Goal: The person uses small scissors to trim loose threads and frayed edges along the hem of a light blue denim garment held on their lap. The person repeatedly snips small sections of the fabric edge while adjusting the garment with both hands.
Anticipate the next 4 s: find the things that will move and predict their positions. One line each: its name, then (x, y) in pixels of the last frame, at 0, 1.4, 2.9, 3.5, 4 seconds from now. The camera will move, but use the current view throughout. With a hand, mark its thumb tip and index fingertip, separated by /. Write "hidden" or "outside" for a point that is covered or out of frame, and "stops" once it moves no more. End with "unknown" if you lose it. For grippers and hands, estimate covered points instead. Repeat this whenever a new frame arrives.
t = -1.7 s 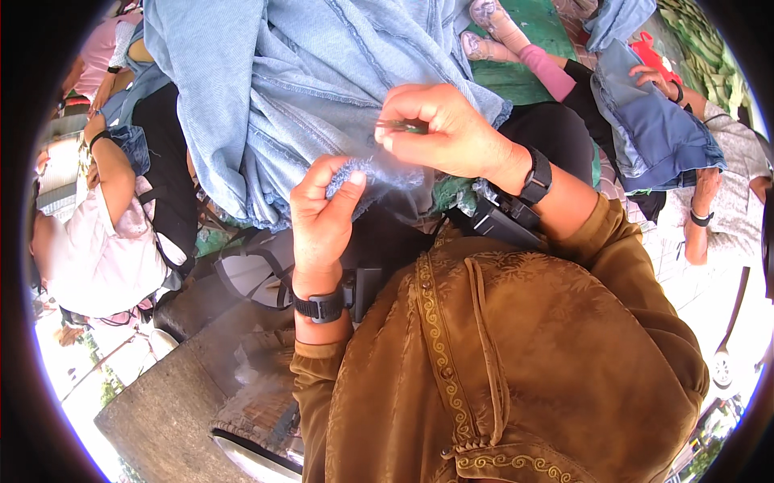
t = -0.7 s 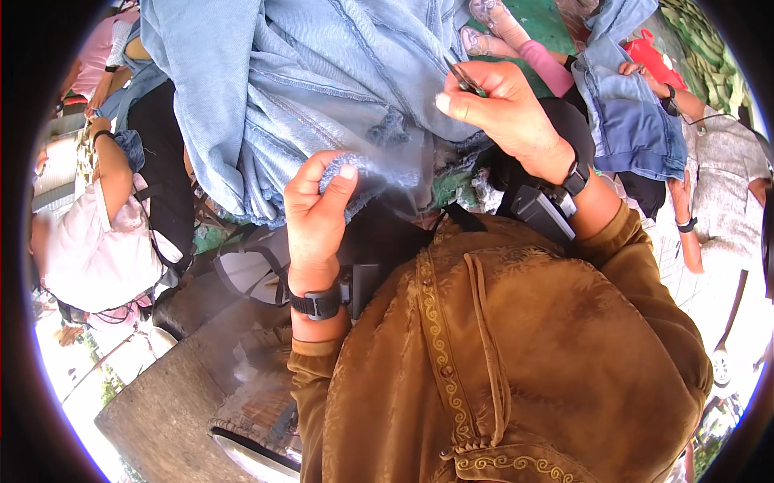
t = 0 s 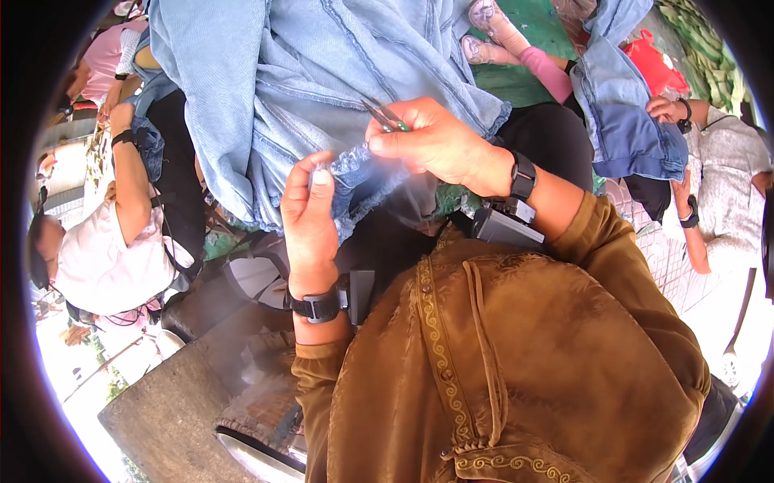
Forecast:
small thread snips: (387, 117) (444, 118) (374, 125) (382, 121) (444, 103)
light blue frayed denim garment: (333, 97) (328, 105) (312, 114) (316, 111) (318, 114)
left hand: (327, 174)/(322, 156) (282, 173)/(293, 159) (334, 182)/(342, 167) (339, 189)/(344, 168) (326, 183)/(324, 166)
right hand: (370, 145)/(374, 148) (438, 121)/(431, 107) (353, 142)/(355, 133) (359, 143)/(367, 146) (415, 129)/(408, 82)

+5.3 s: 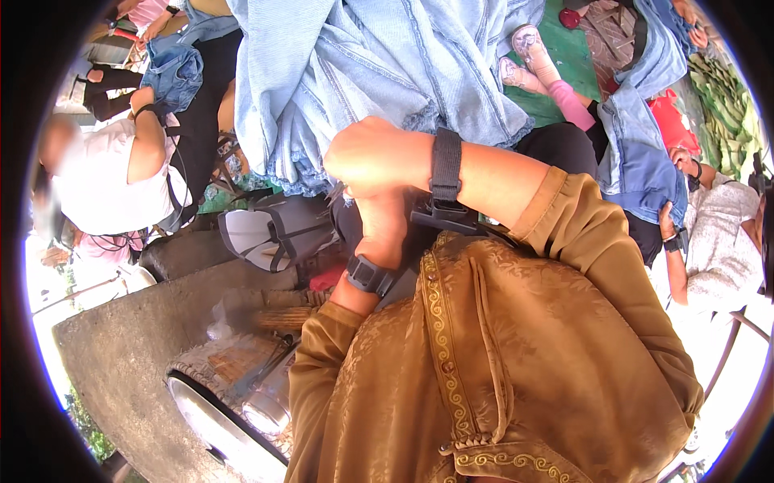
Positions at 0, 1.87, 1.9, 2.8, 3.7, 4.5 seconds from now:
small thread snips: hidden (431, 56) (439, 50) (483, 36) (437, 71) (399, 131)
light blue frayed denim garment: (369, 78) (382, 40) (384, 36) (394, 35) (400, 38) (394, 62)
left hand: (384, 171)/(378, 159) (367, 89)/(374, 88) (372, 86)/(379, 86) (389, 99)/(381, 89) (395, 118)/(386, 111) (395, 143)/(392, 131)
right hand: (360, 181)/(360, 174) (416, 60)/(414, 56) (420, 52)/(418, 46) (460, 34)/(462, 37) (422, 77)/(423, 78) (400, 138)/(408, 130)

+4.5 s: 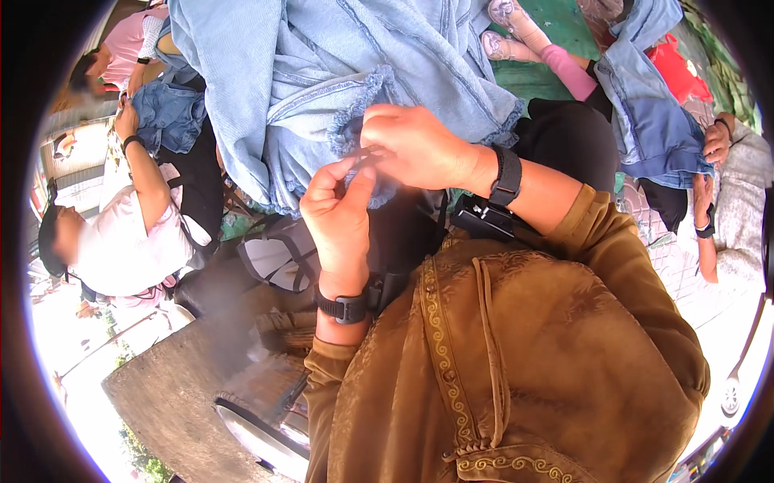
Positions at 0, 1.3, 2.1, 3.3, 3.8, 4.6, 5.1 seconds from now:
small thread snips: (368, 156) (403, 130) (479, 158) (337, 142) (391, 102) (400, 94) (409, 87)
light blue frayed denim garment: (345, 85) (341, 107) (347, 115) (336, 103) (339, 122) (332, 122) (333, 120)
left hand: (367, 169)/(361, 157) (378, 193)/(373, 195) (349, 200)/(339, 200) (362, 182)/(350, 179) (342, 216)/(333, 211) (343, 199)/(330, 193) (359, 190)/(345, 187)
right hand: (370, 162)/(377, 152) (386, 151)/(398, 160) (473, 190)/(479, 193) (350, 150)/(344, 140) (384, 118)/(384, 108) (379, 128)/(371, 120) (383, 119)/(376, 112)

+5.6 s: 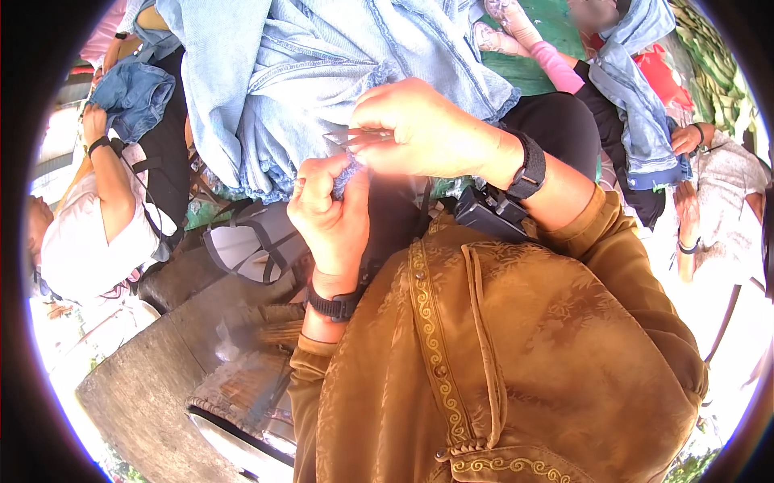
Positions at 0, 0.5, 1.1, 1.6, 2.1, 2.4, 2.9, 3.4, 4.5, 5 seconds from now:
small thread snips: (362, 136) (377, 111) (388, 129) (399, 162) (408, 193) (436, 147) (421, 71) (359, 159) (348, 116) (337, 154)
left hand: (359, 169)/(353, 161) (364, 172)/(354, 167) (366, 166)/(364, 152) (365, 168)/(364, 162) (347, 170)/(346, 156) (347, 184)/(339, 170) (345, 182)/(333, 183) (330, 183)/(317, 167) (324, 200)/(356, 176) (311, 176)/(327, 152)
right hand: (365, 154)/(368, 137) (370, 151)/(383, 146) (373, 162)/(388, 158) (364, 162)/(368, 158) (390, 225)/(403, 227) (413, 181)/(425, 181) (387, 96)/(392, 103) (339, 190)/(357, 187) (349, 127)/(352, 113) (341, 168)/(333, 154)

